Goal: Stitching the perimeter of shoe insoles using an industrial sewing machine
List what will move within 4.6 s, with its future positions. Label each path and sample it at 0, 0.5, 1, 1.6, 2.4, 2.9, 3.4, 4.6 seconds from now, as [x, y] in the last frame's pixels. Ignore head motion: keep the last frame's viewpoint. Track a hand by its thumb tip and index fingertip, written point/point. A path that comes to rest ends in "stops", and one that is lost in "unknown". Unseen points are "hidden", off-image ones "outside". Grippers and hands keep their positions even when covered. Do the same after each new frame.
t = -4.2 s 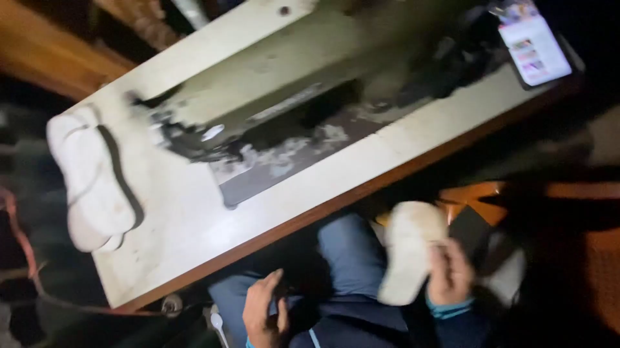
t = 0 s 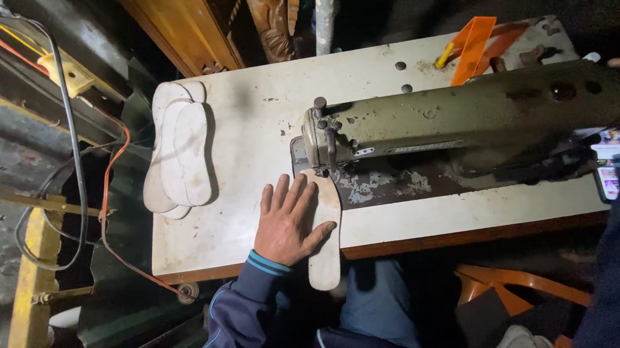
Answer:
white shoe insole: [323, 228] [322, 227] [319, 230] [320, 229] [317, 227] [315, 222] [312, 213] [308, 199]
left hand: [332, 226]/[312, 184] [332, 225]/[311, 183] [325, 222]/[308, 183] [326, 221]/[308, 185] [326, 221]/[308, 183] [317, 214]/[305, 183] [309, 211]/[304, 185] [308, 228]/[306, 202]

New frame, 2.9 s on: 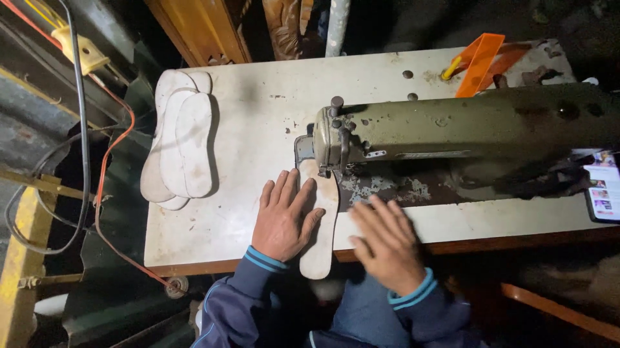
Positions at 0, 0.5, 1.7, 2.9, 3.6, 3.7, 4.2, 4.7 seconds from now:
white shoe insole: [318, 218] [315, 209] [313, 195] [312, 180] [313, 172] [314, 171] [311, 166] [312, 159]
left hand: [321, 211]/[311, 179] [313, 207]/[309, 181] [310, 224]/[309, 198] [318, 238]/[311, 199] [322, 226]/[310, 188] [323, 225]/[310, 186] [321, 216]/[309, 178] [320, 207]/[307, 172]
right hand: [351, 237]/[351, 210] [330, 231]/[333, 203] [311, 255]/[331, 207] [323, 235]/[333, 203] [328, 229]/[337, 202] stops

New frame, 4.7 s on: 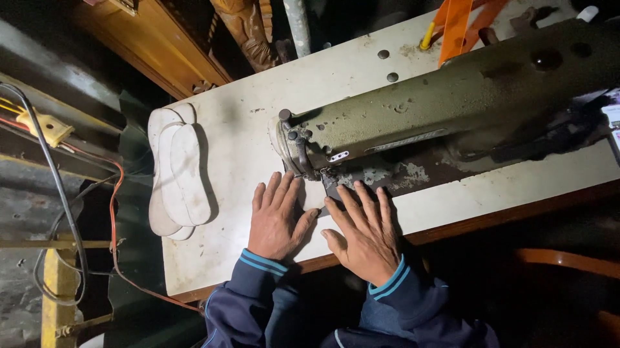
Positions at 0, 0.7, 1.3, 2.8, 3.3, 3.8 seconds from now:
white shoe insole: [298, 165] [292, 153] [274, 168] [316, 225] [318, 221] [314, 212]
left hand: [316, 211]/[298, 179] [281, 179]/[287, 148] [278, 194]/[273, 170] [353, 293]/[335, 262] [333, 277]/[322, 239] [329, 270]/[314, 231]
right hand: [324, 232]/[327, 201] [323, 226]/[324, 194] [327, 225]/[325, 190] [336, 219]/[325, 204] stops

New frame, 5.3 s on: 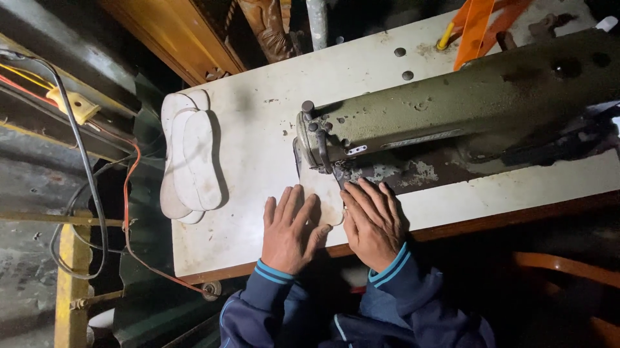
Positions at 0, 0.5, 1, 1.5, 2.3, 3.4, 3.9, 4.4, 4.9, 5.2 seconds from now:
white shoe insole: [318, 177] [315, 168] [314, 162] [315, 149] [305, 141] [297, 194] [315, 206] [321, 210] [320, 200] [320, 196]
left hand: [329, 228]/[315, 196] [324, 218]/[309, 186] [321, 209]/[306, 178] [319, 200]/[304, 170] [290, 179]/[303, 156] [308, 220]/[297, 194] [326, 252]/[312, 224] [330, 267]/[324, 237] [332, 258]/[321, 230] [336, 254]/[322, 224]

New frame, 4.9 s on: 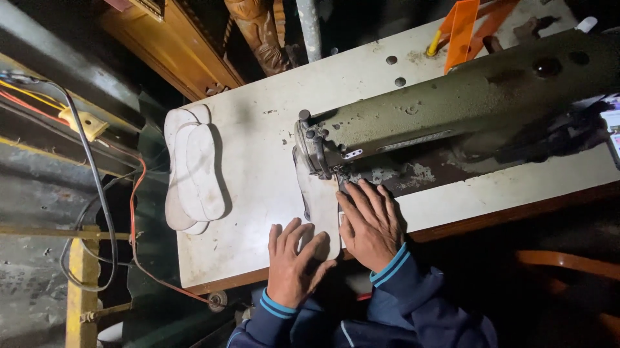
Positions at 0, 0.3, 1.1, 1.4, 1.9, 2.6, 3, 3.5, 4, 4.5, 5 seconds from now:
white shoe insole: [321, 206] [320, 202] [319, 191] [317, 184] [313, 176] [310, 163] [310, 156] [306, 150] [288, 162] [295, 198] [324, 221]
left hand: [335, 262]/[323, 235] [339, 258]/[324, 229] [337, 242]/[323, 216] [337, 236]/[323, 210] [337, 225]/[320, 198] [333, 212]/[307, 177] [326, 210]/[309, 177] [298, 165]/[304, 142] [293, 179]/[286, 160] [301, 242]/[288, 220] [338, 283]/[332, 262]

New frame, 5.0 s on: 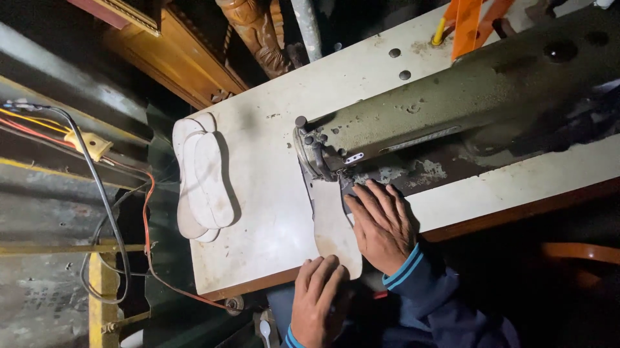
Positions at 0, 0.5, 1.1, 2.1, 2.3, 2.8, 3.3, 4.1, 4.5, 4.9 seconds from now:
white shoe insole: [332, 226] [335, 219] [332, 207] [327, 190] [326, 185] [322, 178] [319, 168] [311, 157] [302, 166] [295, 194]
left hand: [349, 289]/[343, 268] [345, 270]/[340, 255] [339, 260]/[333, 242] [333, 239]/[324, 224] [330, 235]/[322, 220] [327, 226]/[319, 210] [327, 219]/[320, 203] [293, 177]/[302, 160] [291, 191]/[297, 172] [296, 218]/[298, 195]

